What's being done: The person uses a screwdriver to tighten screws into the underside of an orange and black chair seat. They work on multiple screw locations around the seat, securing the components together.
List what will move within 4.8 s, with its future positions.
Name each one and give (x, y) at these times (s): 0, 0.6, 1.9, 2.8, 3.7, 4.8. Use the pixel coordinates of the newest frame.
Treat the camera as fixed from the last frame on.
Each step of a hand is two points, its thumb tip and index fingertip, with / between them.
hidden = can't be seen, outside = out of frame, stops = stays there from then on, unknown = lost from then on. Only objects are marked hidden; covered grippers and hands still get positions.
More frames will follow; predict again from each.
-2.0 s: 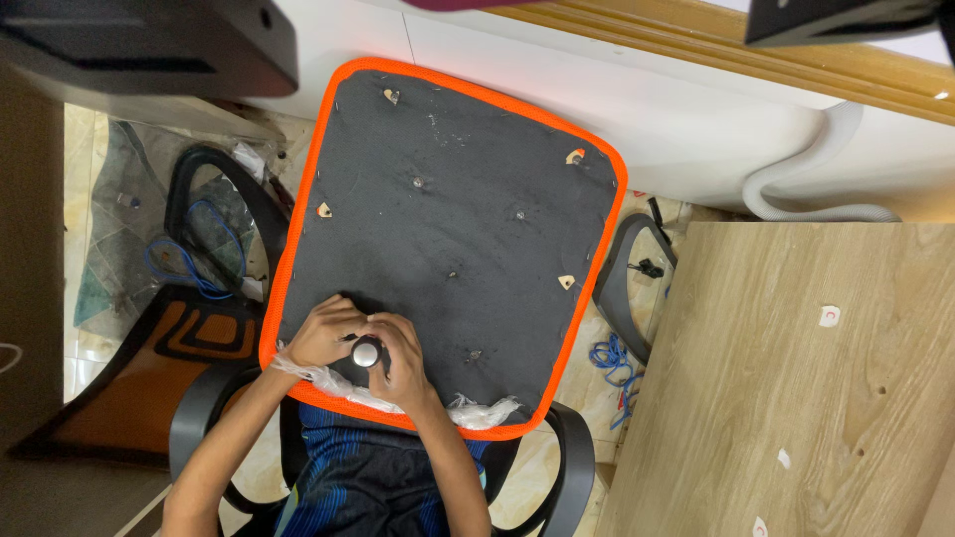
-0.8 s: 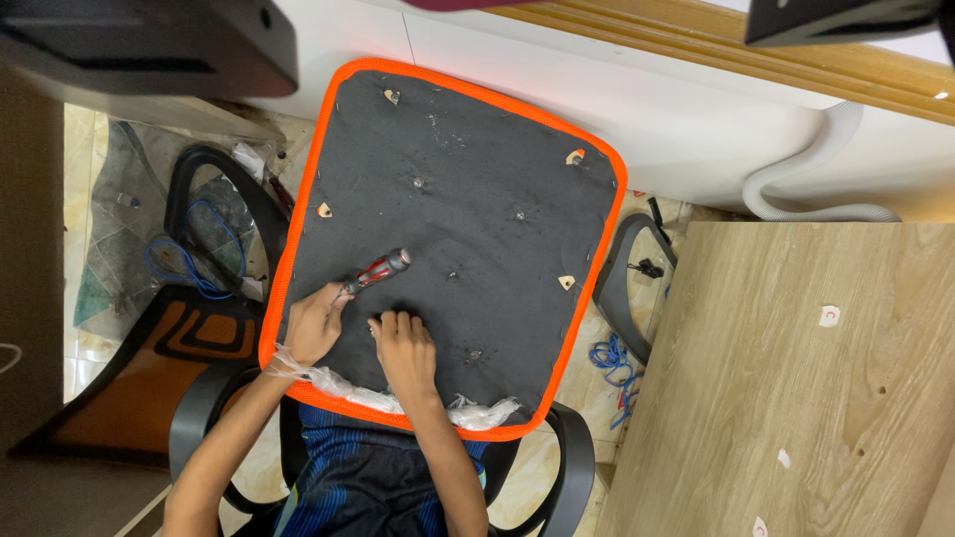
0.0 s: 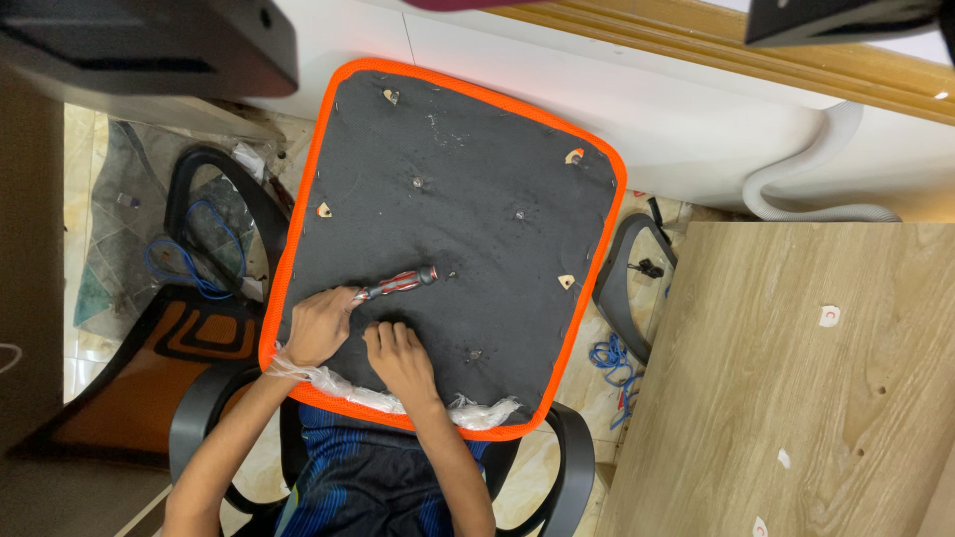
orange and black chair seat: (443, 248) (443, 248) (443, 248) (443, 248) (443, 248) (379, 241)
red and black screwdriver: (386, 286) (392, 287) (394, 288) (394, 288) (394, 288) (355, 208)
left hand: (352, 301)/(357, 296) (350, 304)/(358, 298) (355, 303)/(358, 299) (357, 303)/(359, 299) (353, 303)/(356, 299) (334, 233)/(343, 240)
right hand: (366, 333)/(376, 329) (375, 340)/(373, 332) (369, 347)/(363, 332) (369, 337)/(376, 325) (380, 336)/(378, 322) (515, 240)/(519, 236)

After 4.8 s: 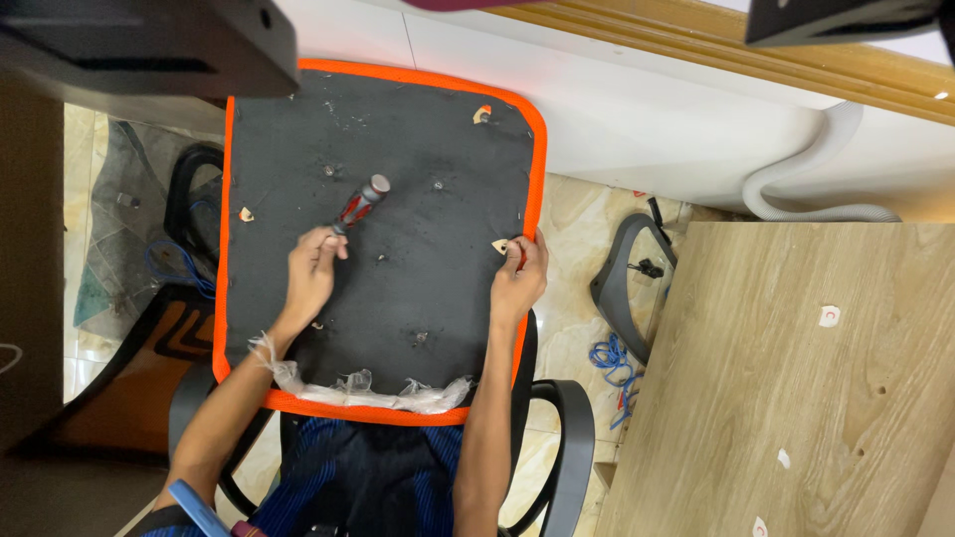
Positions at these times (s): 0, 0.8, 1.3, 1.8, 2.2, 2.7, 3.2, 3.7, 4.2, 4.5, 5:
orange and black chair seat: (379, 243) (384, 240) (343, 244) (340, 245) (342, 245) (342, 246) (343, 246) (335, 246) (306, 248) (297, 250) (307, 248)
red and black screwdriver: (355, 210) (476, 225) (424, 214) (424, 211) (425, 212) (426, 212) (429, 214) (416, 210) (377, 209) (351, 202) (429, 217)
left hand: (334, 235)/(344, 242) (459, 242)/(473, 247) (415, 234)/(429, 238) (414, 233)/(428, 235) (414, 234)/(428, 236) (415, 234)/(429, 237) (416, 235)/(429, 238) (406, 233)/(419, 234) (374, 232)/(387, 234) (359, 228)/(373, 229) (419, 238)/(424, 230)
right hand: (515, 244)/(520, 240) (500, 248)/(507, 241) (465, 235)/(467, 229) (460, 235)/(464, 230) (448, 236)/(466, 224) (460, 233)/(464, 226) (456, 233)/(466, 231) (449, 234)/(455, 220) (420, 225)/(431, 217) (427, 213)/(426, 199) (420, 230)/(416, 221)

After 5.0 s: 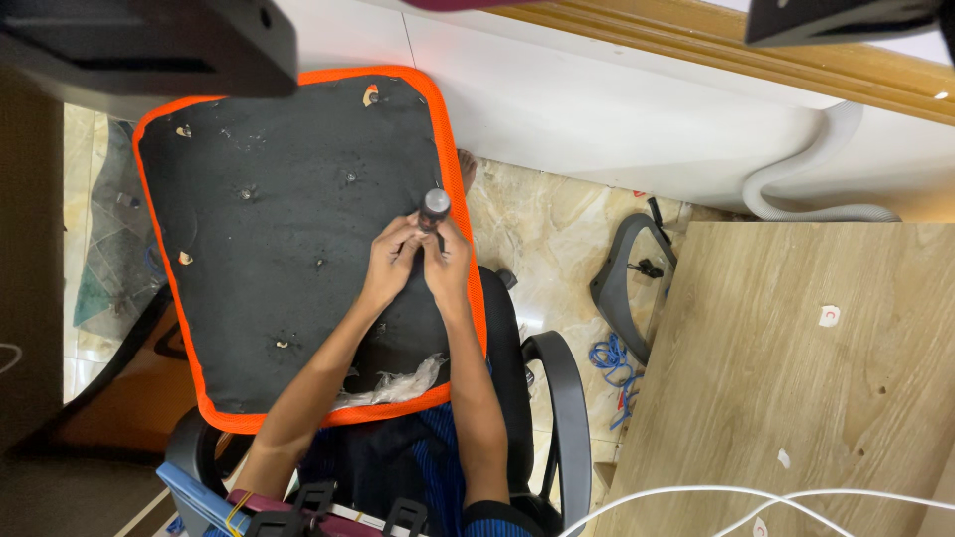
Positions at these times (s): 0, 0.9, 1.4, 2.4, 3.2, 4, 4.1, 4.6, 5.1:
red and black screwdriver: (431, 215) (442, 206) (430, 204) (419, 203) (450, 216) (445, 204) (454, 210) (453, 213) (463, 215)
left hand: (421, 235)/(427, 227) (431, 229)/(430, 213) (427, 224)/(433, 218) (430, 228)/(441, 221) (443, 233)/(450, 224) stops
right hand: (422, 227)/(418, 218) (440, 212)/(435, 207) (430, 216)/(432, 210) (430, 219)/(436, 211) (446, 221)/(455, 220) (449, 222)/(450, 215) (451, 221)/(454, 218) stops

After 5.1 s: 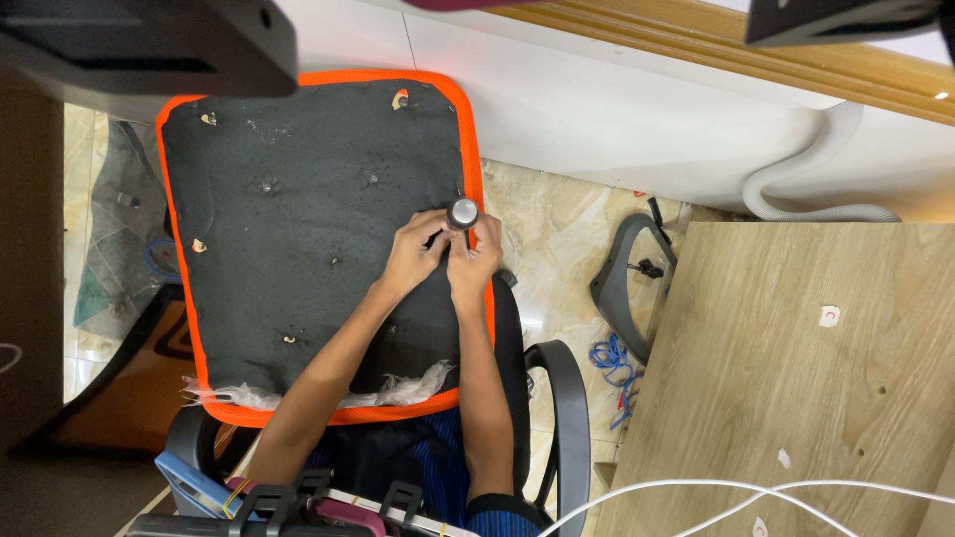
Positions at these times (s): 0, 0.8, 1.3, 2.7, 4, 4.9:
red and black screwdriver: (461, 216) (446, 205) (453, 211) (444, 204) (444, 224) (440, 219)

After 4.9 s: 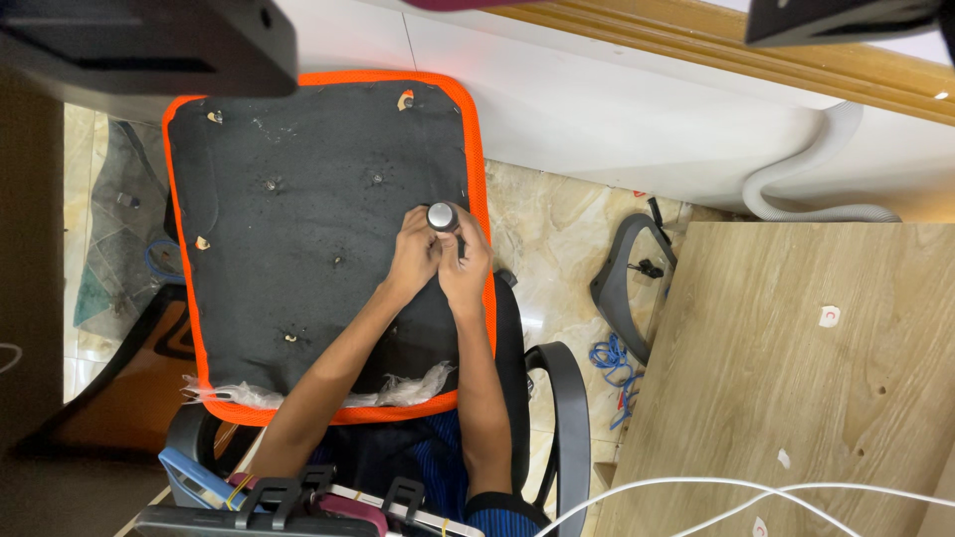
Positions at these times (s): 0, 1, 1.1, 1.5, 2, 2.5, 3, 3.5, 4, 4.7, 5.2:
orange and black chair seat: (330, 245) (340, 244) (342, 243) (349, 242) (398, 264) (423, 259) (423, 262) stops
red and black screwdriver: (442, 218) (460, 190) (459, 180) (469, 150) (552, 186) (470, 182) (413, 168) (398, 163) (391, 159) (379, 162) (356, 162)
left hand: (445, 232)/(449, 231) (444, 225)/(447, 214) (405, 204)/(406, 197) (206, 190)/(179, 193) (289, 214)/(235, 207) (382, 205)/(380, 193) (385, 199)/(383, 187) (355, 192)/(368, 182) (353, 193)/(366, 183) (377, 200)/(378, 185) (375, 195)/(374, 192)
right hand: (439, 225)/(446, 204) (459, 214)/(475, 202) (457, 200)/(474, 189) (469, 177)/(490, 168) (542, 207)/(555, 203) (462, 204)/(478, 183) (399, 178)/(396, 162) (387, 175)/(383, 170) (383, 176)/(382, 166) (373, 178)/(374, 166) (360, 182)/(362, 159)

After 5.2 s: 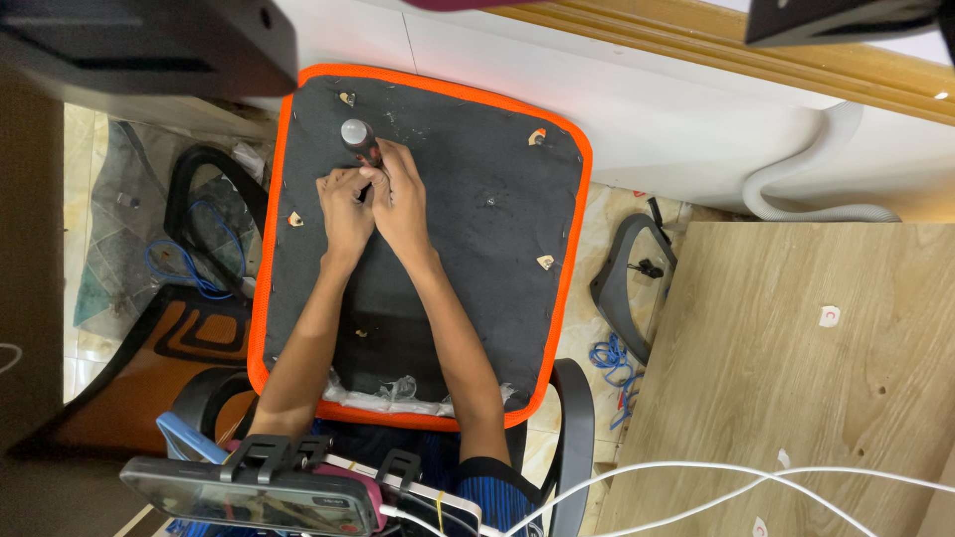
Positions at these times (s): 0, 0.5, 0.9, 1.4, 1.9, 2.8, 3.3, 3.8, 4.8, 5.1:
red and black screwdriver: (363, 146) (366, 144) (380, 150) (377, 143) (362, 142) (340, 147) (341, 146) (352, 151) (361, 161) (328, 170)
left hand: (380, 181)/(379, 178) (375, 181)/(373, 196) (380, 191)/(376, 193) (379, 185)/(374, 195) (368, 183)/(369, 178) (373, 183)/(371, 188) (373, 178)/(366, 182) (369, 180)/(367, 181) (376, 191)/(373, 184) (364, 191)/(362, 193)
right hand: (366, 163)/(369, 142) (356, 160)/(371, 136) (352, 145)/(363, 156) (357, 157)/(372, 138) (360, 156)/(356, 141) (356, 165)/(352, 138) (373, 175)/(369, 164) (367, 175)/(367, 162) (381, 186)/(370, 175) (367, 184)/(365, 176)

